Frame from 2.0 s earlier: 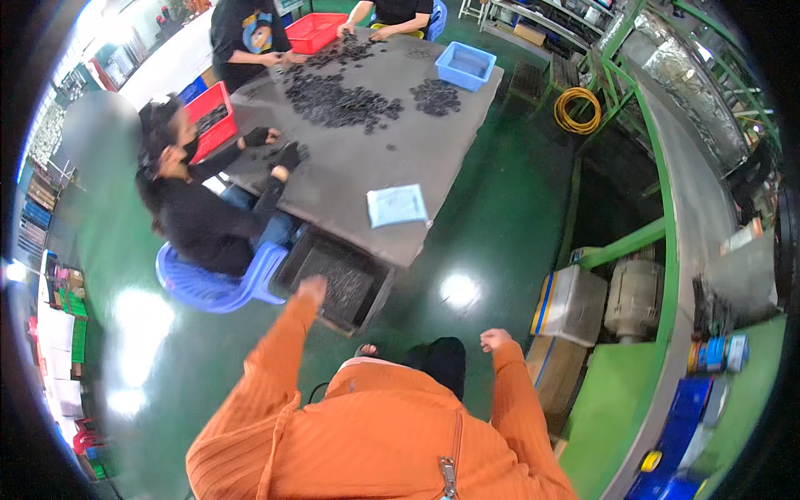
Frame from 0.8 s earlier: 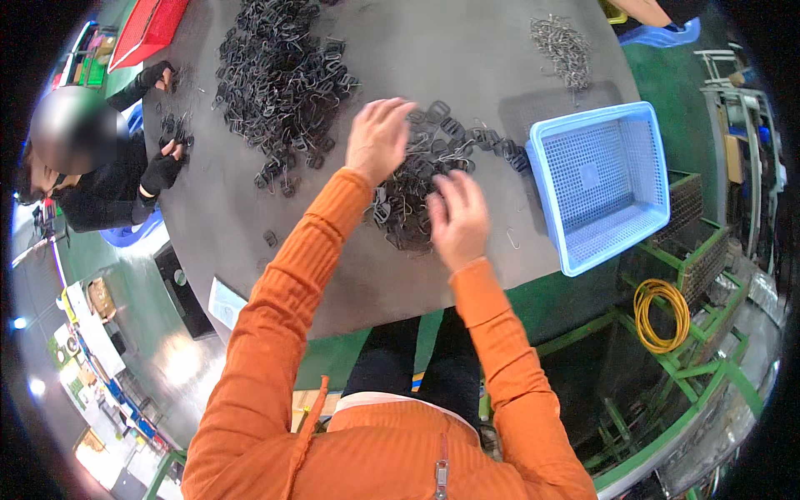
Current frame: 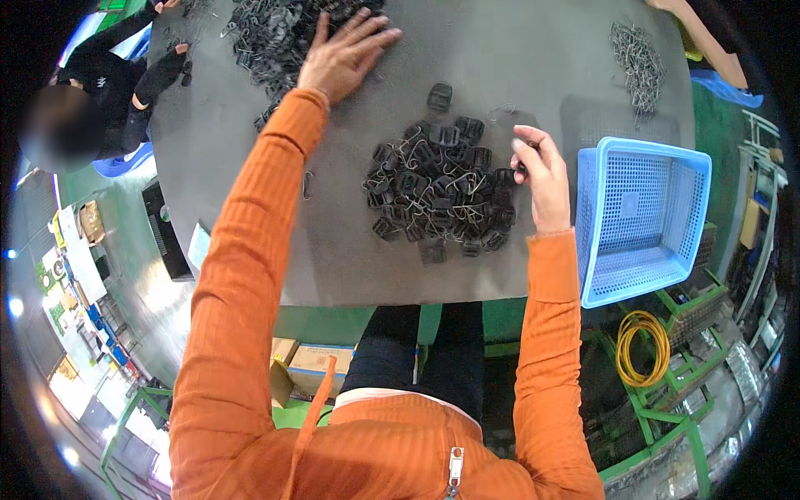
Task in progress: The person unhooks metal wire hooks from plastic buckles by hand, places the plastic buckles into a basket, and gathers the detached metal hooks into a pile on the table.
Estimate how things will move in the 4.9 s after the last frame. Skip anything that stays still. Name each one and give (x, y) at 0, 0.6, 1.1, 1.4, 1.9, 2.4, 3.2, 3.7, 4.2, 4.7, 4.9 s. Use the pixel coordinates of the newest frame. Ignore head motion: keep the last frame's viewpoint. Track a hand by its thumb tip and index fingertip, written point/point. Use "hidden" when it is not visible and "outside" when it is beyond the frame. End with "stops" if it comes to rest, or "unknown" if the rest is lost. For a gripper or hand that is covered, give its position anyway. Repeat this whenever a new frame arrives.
tangled heap of black buckles and wire hooks: (438, 185) (438, 185) (438, 185) (438, 185) (438, 185) (438, 185) (375, 163) (357, 200) stops
black plastic buckle: hidden hidden hidden (406, 114) (401, 212) hidden hidden hidden hidden hidden hidden
left hand: (378, 49)/(398, 31) (454, 104)/(449, 84) (450, 142)/(438, 127) (410, 129)/(419, 127) (409, 184)/(422, 174) (561, 163)/(570, 127) (409, 187)/(416, 159) (477, 156)/(479, 139) (396, 101)/(378, 92) (411, 107)/(415, 108) (416, 111)/(405, 98)
right hand: (519, 144)/(514, 129) (514, 135)/(518, 125) (496, 157)/(511, 158) (485, 156)/(508, 148) (489, 141)/(496, 139) (479, 140)/(493, 137) (563, 208)/(565, 194) (631, 212)/(651, 202) (454, 137)/(459, 114) (504, 127)/(523, 119) (489, 131)/(499, 129)

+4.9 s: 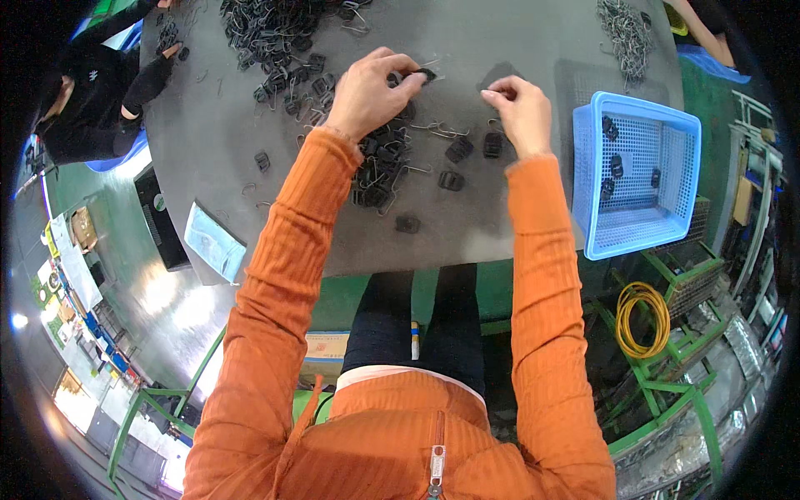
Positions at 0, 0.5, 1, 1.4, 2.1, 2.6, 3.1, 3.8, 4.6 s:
tangled heap of black buckles and wire hooks: (375, 160) (375, 160) (375, 160) (375, 160) (347, 149) (329, 156) stops
black plastic buckle: (492, 145) (492, 145) (489, 144) (636, 207) hidden hidden hidden hidden hidden
left hand: (418, 72)/(406, 62) (461, 149)/(438, 137) (467, 118)/(458, 106) (600, 182)/(596, 160) (332, 163)/(333, 150) (328, 78)/(327, 74) (270, 155)/(258, 161) (281, 78)/(262, 70) (320, 97)/(325, 103)
right hand: (487, 94)/(496, 93) (511, 137)/(519, 137) (495, 151)/(506, 147) (622, 193)/(626, 196) (451, 171)/(455, 154) (407, 88)/(417, 83) (415, 98)/(420, 95) (461, 116)/(473, 118) (413, 115)/(430, 103)

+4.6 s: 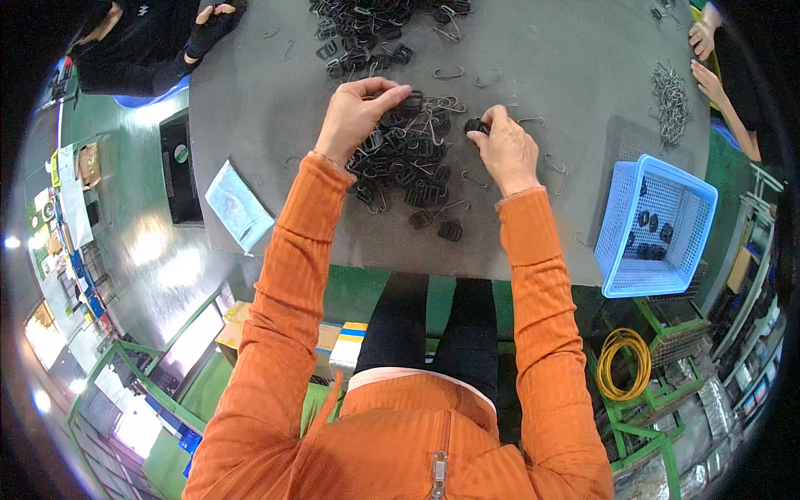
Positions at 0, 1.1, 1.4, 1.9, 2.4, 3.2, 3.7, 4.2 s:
tangled heap of black buckles and wire hooks: (405, 150) (405, 157) (393, 164) stops
left hand: (405, 90)/(405, 96) (403, 134)/(395, 116) (382, 126)/(381, 129) (394, 103)/(383, 100) (408, 117)/(406, 117) (361, 127)/(364, 128) (440, 144)/(432, 131) (400, 116)/(397, 117)
right hand: (477, 131)/(494, 124) (422, 158)/(423, 132) (489, 142)/(495, 128) (461, 131)/(476, 130) (496, 136)/(499, 142) (500, 154)/(506, 158) (495, 146)/(506, 140) (447, 173)/(458, 162)

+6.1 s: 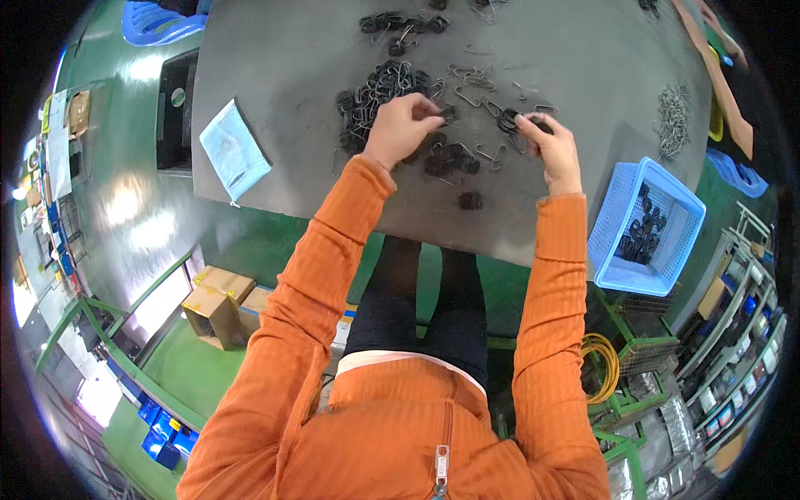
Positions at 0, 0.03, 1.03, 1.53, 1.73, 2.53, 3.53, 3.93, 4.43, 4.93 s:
black plastic buckle: (470, 200) (470, 200) (470, 200) (470, 200) (470, 200) (470, 200) (470, 200) (470, 200) (494, 174) (517, 149)
black plastic buckle: hidden hidden hidden hidden hidden (470, 167) (629, 205) (656, 234) hidden hidden
left hand: (445, 124)/(439, 118) (442, 122)/(435, 117) (425, 133)/(410, 121) (389, 126)/(397, 131) (416, 114)/(420, 120) (434, 135)/(423, 127) (464, 131)/(452, 136) (651, 204)/(635, 186) (383, 137)/(370, 124) (458, 132)/(454, 123)
right hand: (514, 121)/(515, 123) (520, 122)/(520, 126) (497, 92)/(502, 89) (446, 146)/(455, 135) (474, 137)/(481, 131) (510, 137)/(508, 137) (628, 201)/(626, 204) (648, 228)/(658, 227) (451, 205)/(461, 183) (513, 124)/(509, 124)

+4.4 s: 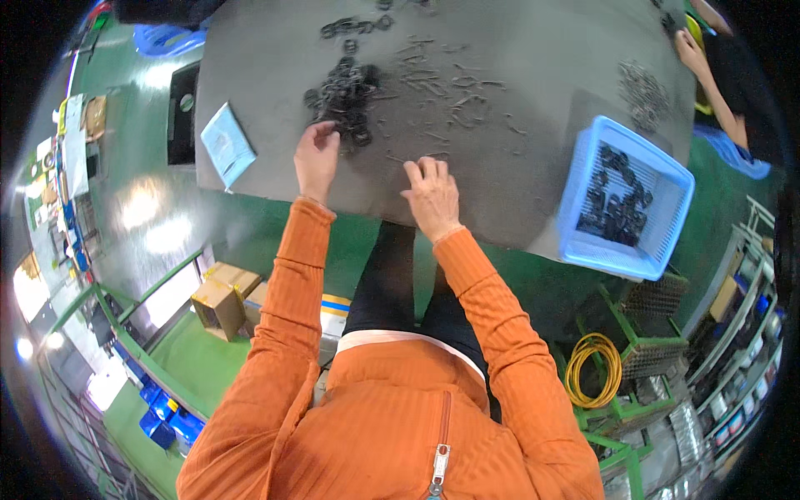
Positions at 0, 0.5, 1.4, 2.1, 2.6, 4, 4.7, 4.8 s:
black plastic buckle: (446, 153) (468, 131) hidden hidden hidden hidden hidden hidden
left hand: (342, 129)/(333, 120) (407, 119)/(404, 112) (387, 60)/(380, 60) (436, 69)/(430, 60) (398, 80)/(406, 83) (374, 103)/(377, 112) (357, 51)/(349, 52) (362, 56)/(359, 59)
right hand: (410, 189)/(415, 167) (462, 107)/(461, 109) (468, 114)/(473, 120) (495, 121)/(498, 129) (521, 140)/(523, 144) (417, 73)/(434, 73) (468, 90)/(468, 96) (475, 94)/(474, 100)

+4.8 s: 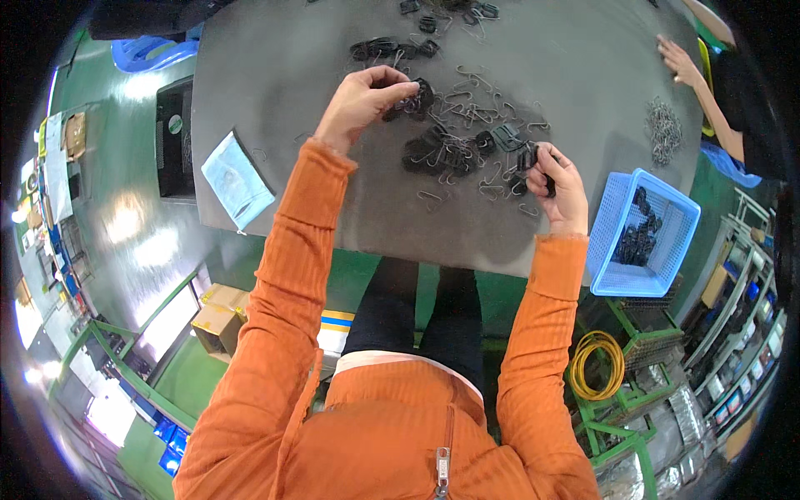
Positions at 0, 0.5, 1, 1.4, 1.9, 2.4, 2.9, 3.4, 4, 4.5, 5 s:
tangled heap of black buckles and wire hooks: (440, 145) (440, 145) (440, 145) (484, 149) (432, 138) stops
black plastic buckle: hidden hidden hidden hidden hidden hidden hidden hidden (528, 153) (535, 162) (533, 180)
left hand: (406, 87)/(399, 89) (439, 119)/(427, 123) (645, 223)/(640, 198) (485, 131)/(473, 117) (448, 109)/(448, 109) (391, 147)/(390, 148) (376, 141)/(374, 139) (402, 132)/(403, 132) (428, 145)/(431, 143) (509, 186)/(511, 168) (521, 182)/(526, 178)
right hand: (532, 144)/(527, 148) (548, 167)/(547, 173) (655, 233)/(659, 235) (535, 149)/(535, 133) (506, 132)/(507, 128) (404, 88)/(415, 88) (468, 120)/(475, 128) (511, 145)/(517, 151) (532, 153)/(540, 157) (545, 163)/(546, 159) (538, 160)/(530, 160)

